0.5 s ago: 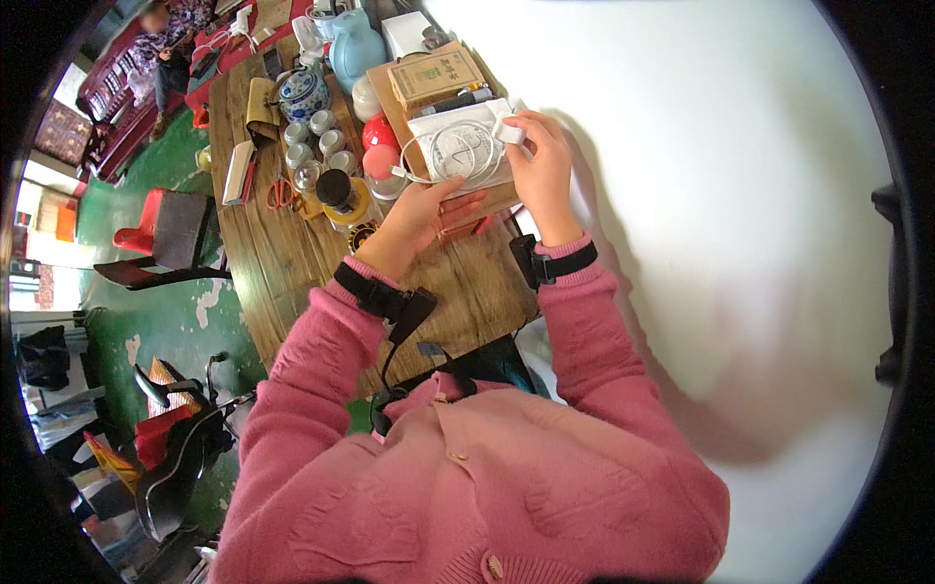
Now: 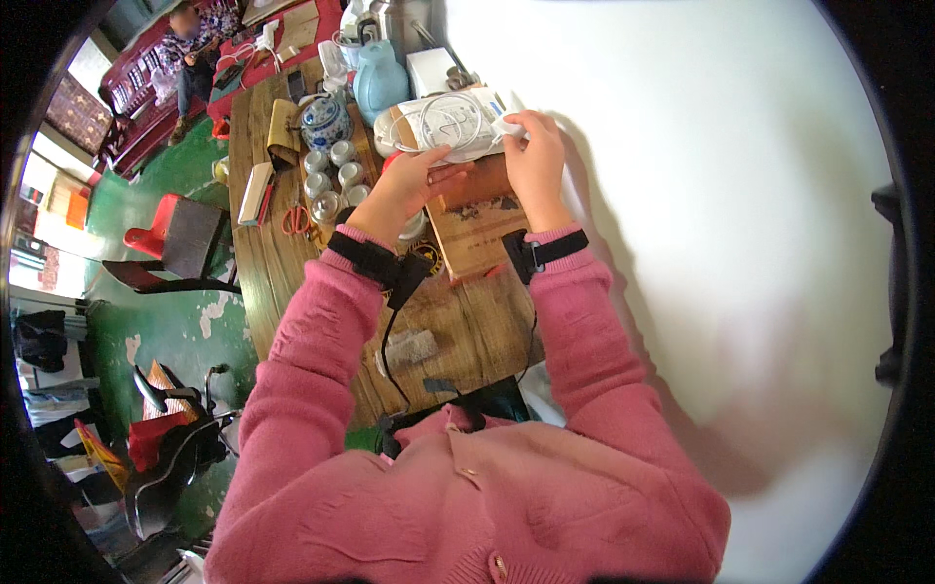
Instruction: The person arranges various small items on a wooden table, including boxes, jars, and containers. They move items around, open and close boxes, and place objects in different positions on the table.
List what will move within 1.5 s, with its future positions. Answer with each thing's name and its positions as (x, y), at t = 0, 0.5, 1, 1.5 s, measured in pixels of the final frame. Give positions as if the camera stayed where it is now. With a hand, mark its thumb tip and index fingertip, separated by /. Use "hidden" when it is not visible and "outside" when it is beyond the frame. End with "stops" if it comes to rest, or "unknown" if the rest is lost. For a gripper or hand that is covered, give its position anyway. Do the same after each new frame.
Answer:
white box with coiled charger cable: (453, 124) (440, 107) (445, 107) (449, 107)
left hand: (444, 146)/(453, 147) (435, 130)/(430, 136) (429, 127)/(424, 134) (429, 137)/(422, 146)
right hand: (511, 135)/(510, 121) (487, 116)/(484, 102) (496, 119)/(492, 105) (491, 120)/(493, 106)

